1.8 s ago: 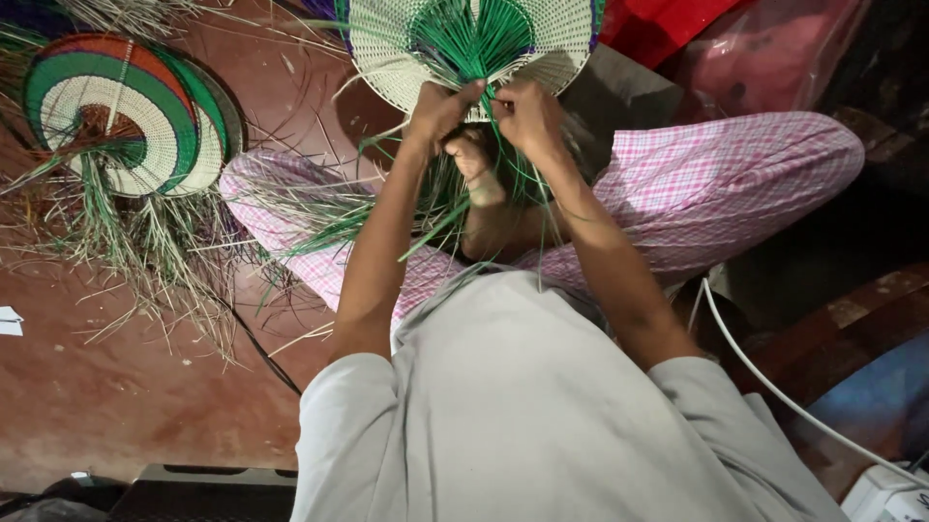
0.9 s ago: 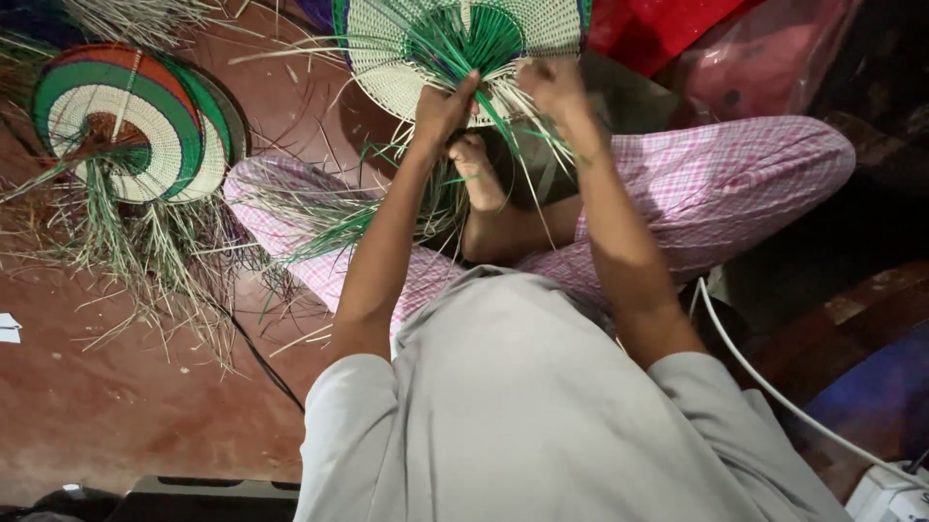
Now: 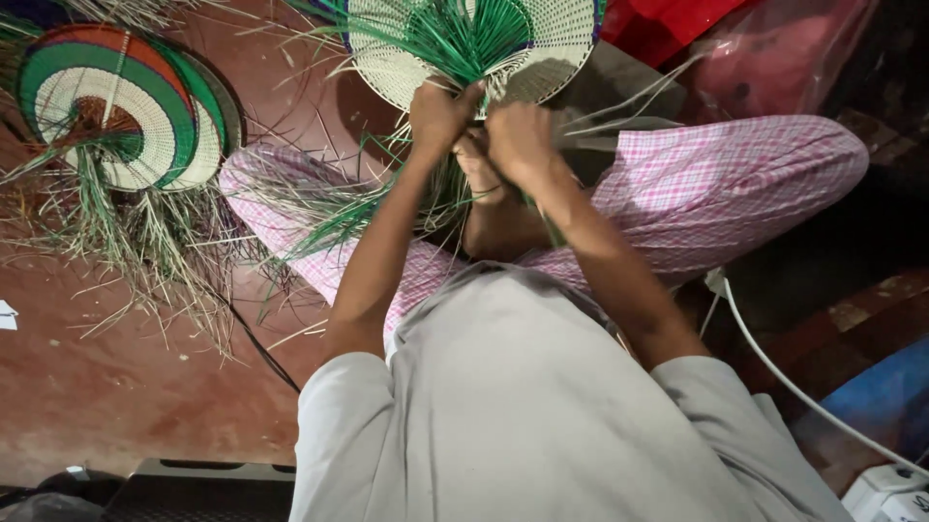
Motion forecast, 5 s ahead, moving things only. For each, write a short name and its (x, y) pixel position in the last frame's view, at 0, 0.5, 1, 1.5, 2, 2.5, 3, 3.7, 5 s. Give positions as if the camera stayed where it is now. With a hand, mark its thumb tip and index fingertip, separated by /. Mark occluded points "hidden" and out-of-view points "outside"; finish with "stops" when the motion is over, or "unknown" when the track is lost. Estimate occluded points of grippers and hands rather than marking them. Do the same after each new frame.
left hand: (485, 85)/(463, 107) (469, 104)/(461, 105) (467, 106)/(463, 112) (473, 91)/(470, 115) (474, 100)/(470, 116) (476, 101)/(469, 117) (458, 113)/(462, 130) (433, 110)/(439, 99) (477, 144)/(481, 62)
right hand: (492, 134)/(501, 143) (468, 121)/(484, 104) (536, 160)/(499, 148) (485, 84)/(504, 100) (486, 92)/(491, 114) (479, 112)/(499, 90) (471, 102)/(476, 91) (466, 97)/(475, 90) (463, 88)/(473, 91)

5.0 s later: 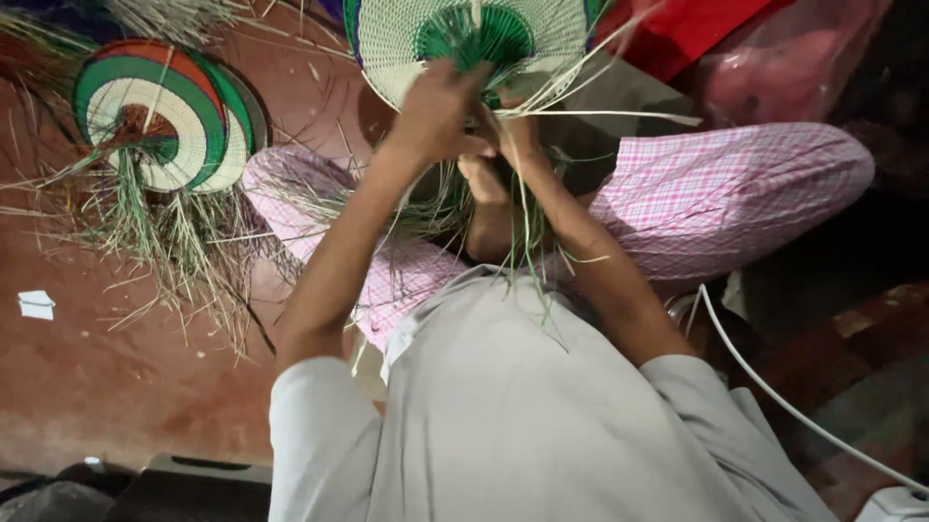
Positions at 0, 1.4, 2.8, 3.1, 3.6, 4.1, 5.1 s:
left hand: (485, 153)/(489, 77) (460, 99)/(455, 118) (447, 120)/(442, 119) (457, 106)/(456, 113) (457, 96)/(451, 102) (455, 96)/(452, 111) (464, 109)/(470, 114)
right hand: (476, 103)/(486, 106) (471, 75)/(480, 125) (467, 91)/(498, 80) (468, 85)/(484, 97) (466, 90)/(493, 84) (471, 90)/(502, 101) (487, 114)/(493, 117)

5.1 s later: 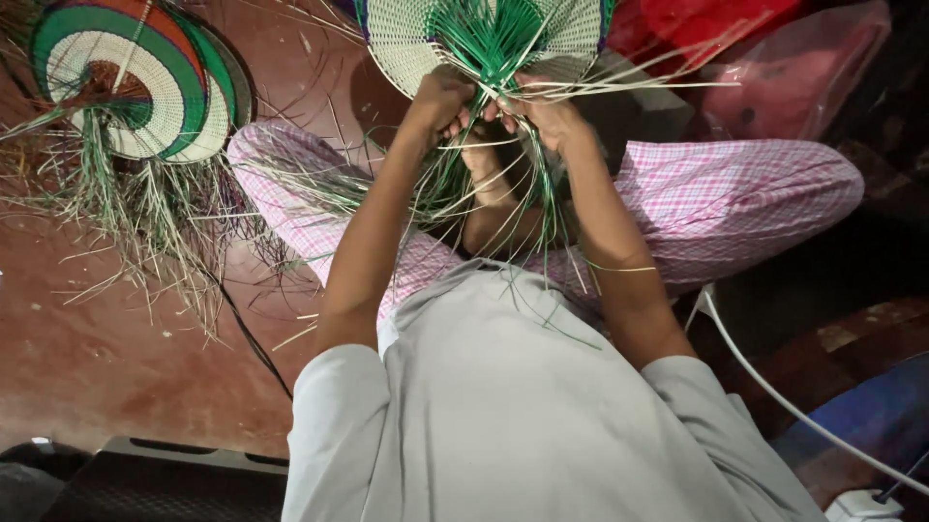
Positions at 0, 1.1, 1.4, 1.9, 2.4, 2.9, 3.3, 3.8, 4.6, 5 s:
green and cream woven fan: (486, 26) (488, 23) (488, 31) (483, 32) (485, 19) (490, 20) (517, 20) (524, 18) (502, 16) (491, 13)
left hand: (470, 91)/(476, 97) (506, 119)/(517, 97) (429, 165)/(429, 196) (207, 202)/(203, 195) (471, 94)/(463, 100) (440, 104)/(423, 106) (448, 80)/(429, 87) (471, 89)/(473, 72) (448, 144)/(435, 146) (470, 91)/(460, 89)
right hand: (495, 98)/(499, 102) (511, 102)/(509, 110) (498, 111)/(503, 91) (493, 110)/(497, 102) (493, 104)/(504, 84) (495, 98)/(504, 90) (503, 102)/(513, 87) (509, 102)/(520, 86) (495, 89)/(497, 95) (490, 95)/(492, 100)

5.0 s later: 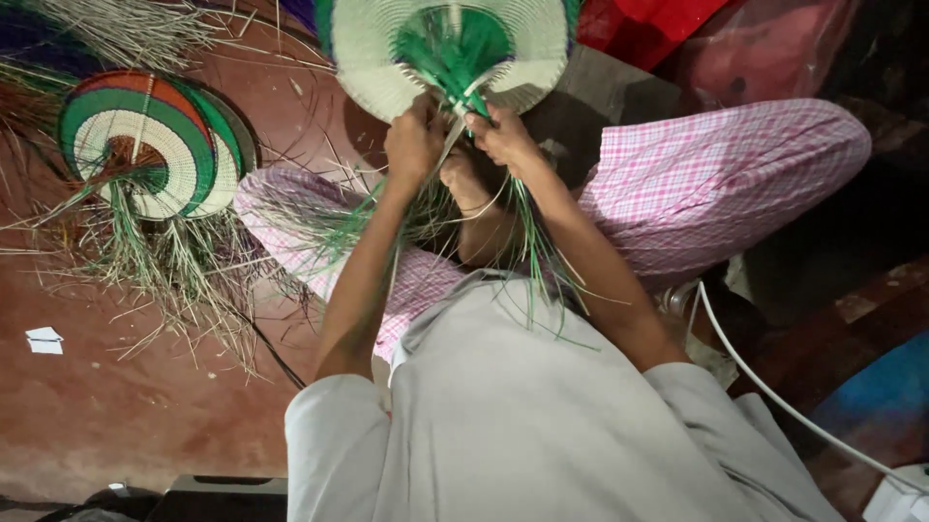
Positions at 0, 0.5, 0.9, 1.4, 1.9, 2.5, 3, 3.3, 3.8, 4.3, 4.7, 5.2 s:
left hand: (444, 116)/(436, 115) (448, 121)/(443, 125) (460, 126)/(449, 136) (462, 121)/(457, 120) (452, 114)/(458, 122) (454, 124)/(450, 117) (456, 118)/(450, 130) (452, 119)/(453, 129) (456, 115)/(448, 112) (457, 112)/(460, 124) (457, 110)/(444, 129) (463, 107)/(450, 134)
right hand: (466, 115)/(469, 120) (463, 117)/(465, 123) (469, 116)/(469, 122) (476, 110)/(477, 119) (474, 116)/(480, 129) (478, 124)/(483, 136) (459, 133)/(467, 122) (470, 129)/(484, 141) (446, 63)/(433, 84) (470, 115)/(467, 108) (464, 111)/(471, 112) (487, 64)/(442, 78)

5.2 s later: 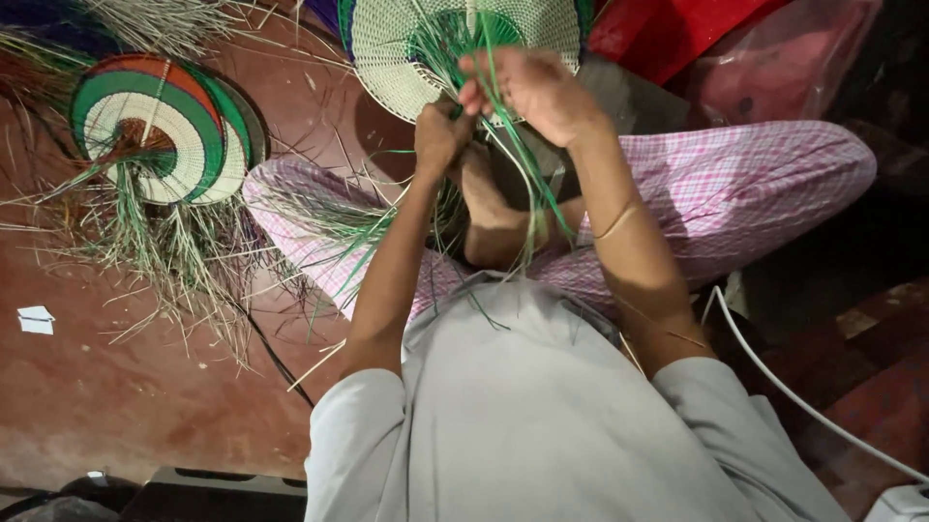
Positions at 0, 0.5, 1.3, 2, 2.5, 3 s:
left hand: (478, 106)/(464, 131) (477, 96)/(471, 125) (480, 108)/(463, 119) (485, 112)/(473, 113) (468, 129)/(468, 111) (475, 133)/(471, 116)
right hand: (513, 56)/(464, 70) (492, 111)/(500, 105) (501, 117)/(496, 137) (460, 155)/(445, 174) (488, 91)/(494, 105) (488, 124)/(488, 139)

